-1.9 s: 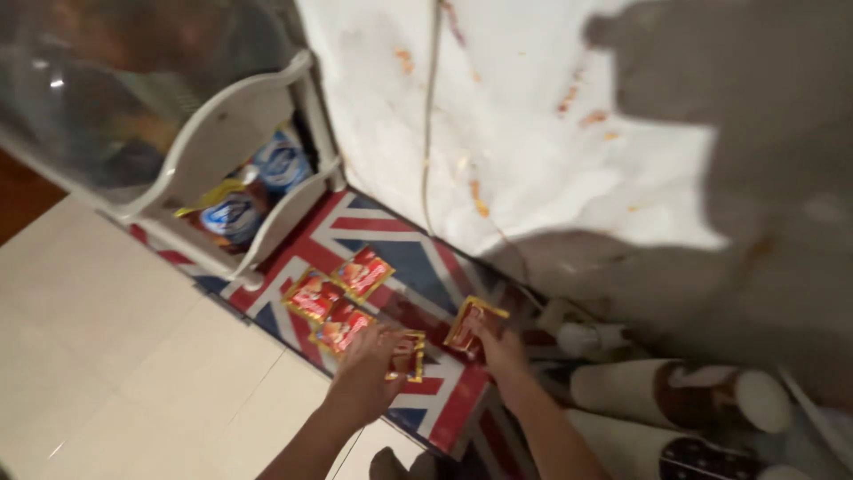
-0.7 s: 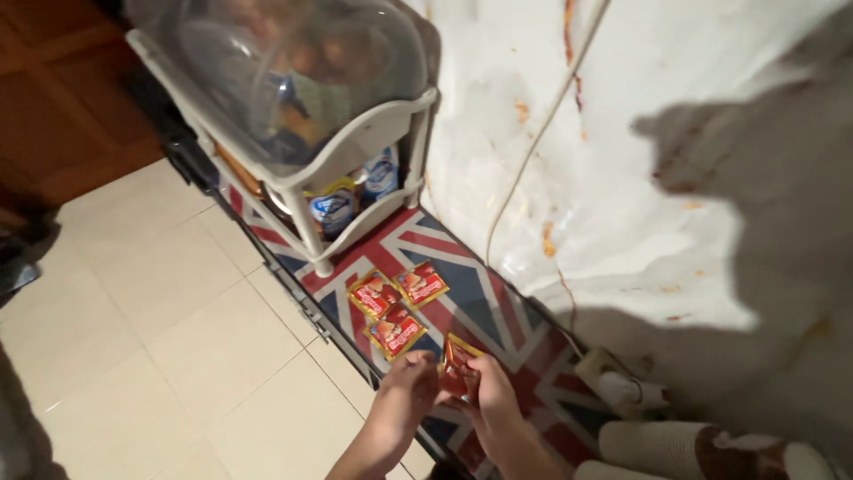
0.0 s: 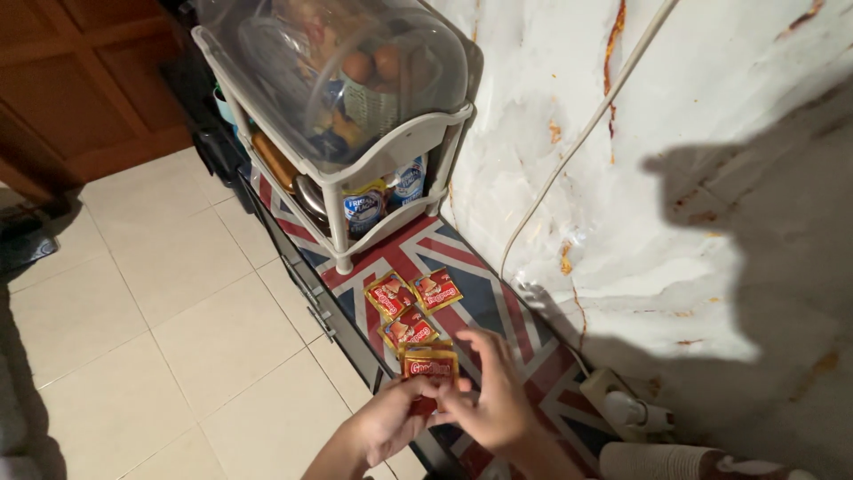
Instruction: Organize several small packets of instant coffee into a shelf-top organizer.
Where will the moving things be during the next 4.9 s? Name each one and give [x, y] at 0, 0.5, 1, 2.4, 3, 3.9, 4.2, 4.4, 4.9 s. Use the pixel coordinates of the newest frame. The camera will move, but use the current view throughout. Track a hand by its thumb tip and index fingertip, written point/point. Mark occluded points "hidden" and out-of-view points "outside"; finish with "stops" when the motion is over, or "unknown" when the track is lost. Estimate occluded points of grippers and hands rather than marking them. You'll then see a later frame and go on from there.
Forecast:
red Good Day coffee packet: [429, 377] [423, 399] hidden outside hidden hidden hidden hidden hidden
left hand: [436, 384]/[457, 373] [434, 368]/[451, 377] [396, 302]/[467, 333] outside unknown
right hand: [447, 387]/[463, 332] [420, 423]/[427, 368] [401, 358]/[404, 306] unknown

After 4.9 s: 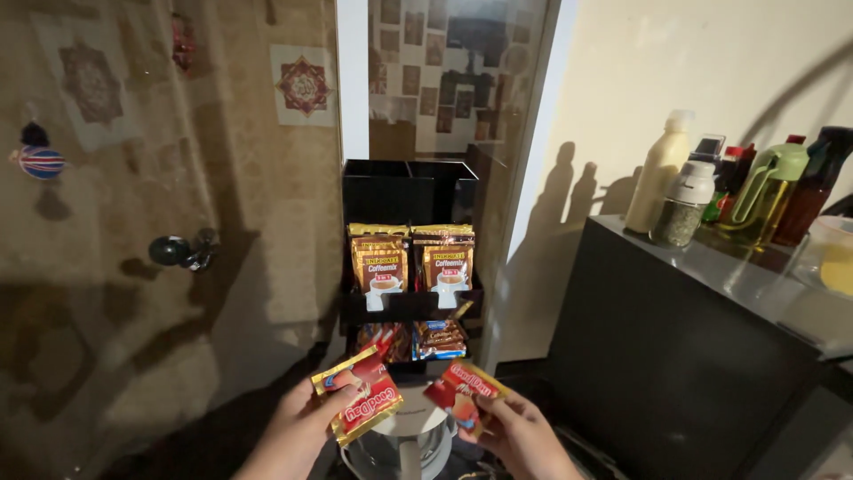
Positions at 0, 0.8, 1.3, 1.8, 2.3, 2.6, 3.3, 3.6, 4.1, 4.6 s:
red Good Day coffee packet: [357, 395] [323, 381] [262, 308] [379, 243] [388, 265] [383, 270] [387, 283] [389, 286] [368, 252] [383, 231]
red Good Day coffee packet: [465, 396] [450, 337] [512, 350] [481, 247] [447, 253] [448, 265] [443, 275] stops
left hand: [350, 389]/[353, 379] [314, 374]/[320, 367] [255, 302]/[260, 287] [380, 234]/[379, 226] [393, 260]/[387, 252] [384, 260]/[372, 246] [376, 283]/[385, 265] [378, 288]/[375, 278] [360, 252]/[359, 245] [385, 240]/[386, 227]
right hand: [489, 390]/[475, 385] [474, 348]/[469, 348] [552, 361]/[550, 359] [520, 249]/[514, 230] [470, 253]/[465, 228] [481, 256]/[485, 248] [454, 299]/[447, 274] [454, 304]/[452, 284] [448, 287]/[452, 275] [404, 231]/[390, 226]

